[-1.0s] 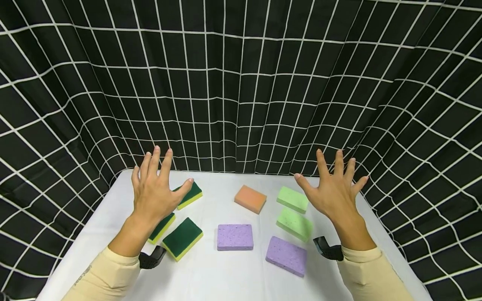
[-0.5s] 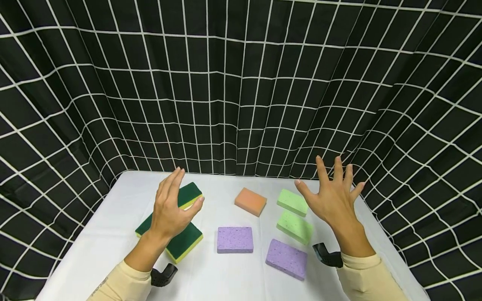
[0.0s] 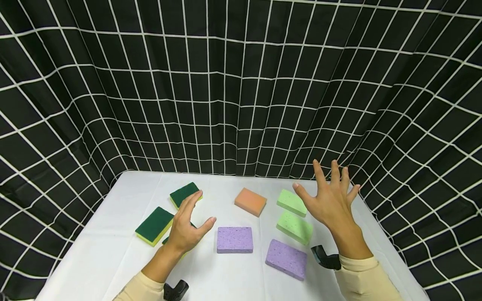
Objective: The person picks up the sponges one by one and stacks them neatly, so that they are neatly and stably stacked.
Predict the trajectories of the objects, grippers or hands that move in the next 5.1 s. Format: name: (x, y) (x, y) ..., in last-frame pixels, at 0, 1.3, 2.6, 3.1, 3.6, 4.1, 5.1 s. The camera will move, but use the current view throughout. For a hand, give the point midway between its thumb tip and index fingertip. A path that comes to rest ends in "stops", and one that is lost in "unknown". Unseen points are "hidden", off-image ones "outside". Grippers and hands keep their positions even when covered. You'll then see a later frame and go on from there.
left hand: (213, 205) (229, 230) (228, 237) (228, 237) unknown

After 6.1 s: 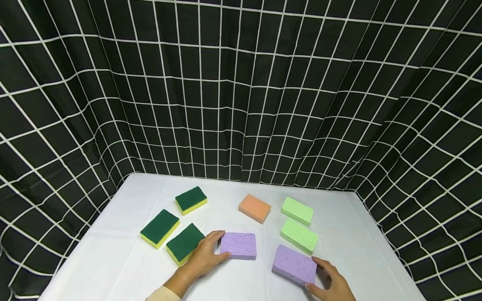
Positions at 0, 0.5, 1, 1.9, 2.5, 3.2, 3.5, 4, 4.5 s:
purple sponge: (294, 264) (305, 252) (297, 234) (267, 226) (251, 232) (245, 237) (244, 239) stops
right hand: (313, 272) (324, 257) (318, 239) (288, 229) (270, 233) (264, 237) (262, 239) (259, 241) (259, 242)

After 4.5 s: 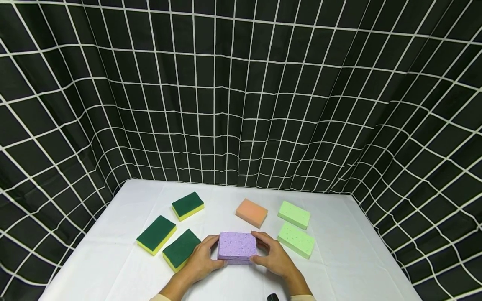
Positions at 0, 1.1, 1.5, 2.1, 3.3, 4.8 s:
right hand: (255, 246) (254, 247) (254, 247) (255, 247) (301, 230) (319, 230)

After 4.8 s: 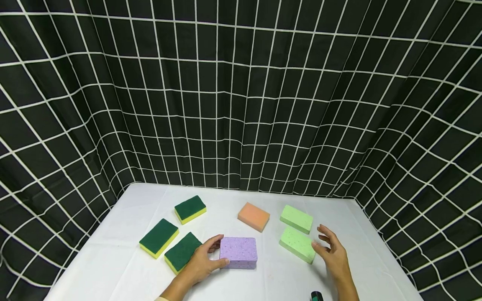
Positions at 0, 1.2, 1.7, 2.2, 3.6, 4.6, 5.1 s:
light green sponge: (297, 244) (299, 243) (302, 239) (307, 229) (259, 226) (241, 242) (240, 245)
right hand: (321, 234) (314, 249) (318, 247) (324, 237) (278, 229) (258, 241) (257, 244)

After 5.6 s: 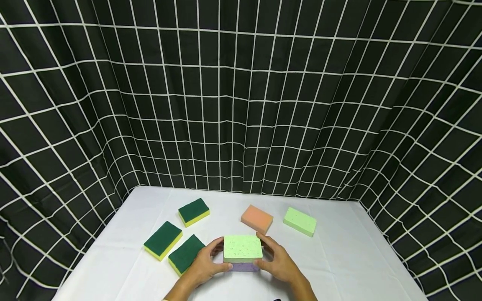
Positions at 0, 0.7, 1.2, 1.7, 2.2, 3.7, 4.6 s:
right hand: (260, 247) (260, 248) (260, 248) (260, 247) (284, 223) (326, 220) (316, 226)

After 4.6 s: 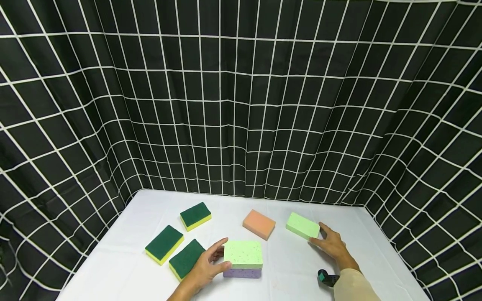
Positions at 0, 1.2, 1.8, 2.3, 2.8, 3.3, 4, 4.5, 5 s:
light green sponge: (303, 226) (314, 229) (317, 229) (315, 232) (309, 237) (287, 241) (264, 240) (253, 240) (248, 243)
right hand: (320, 231) (333, 233) (335, 233) (335, 236) (330, 242) (308, 244) (285, 240) (273, 239) (267, 242)

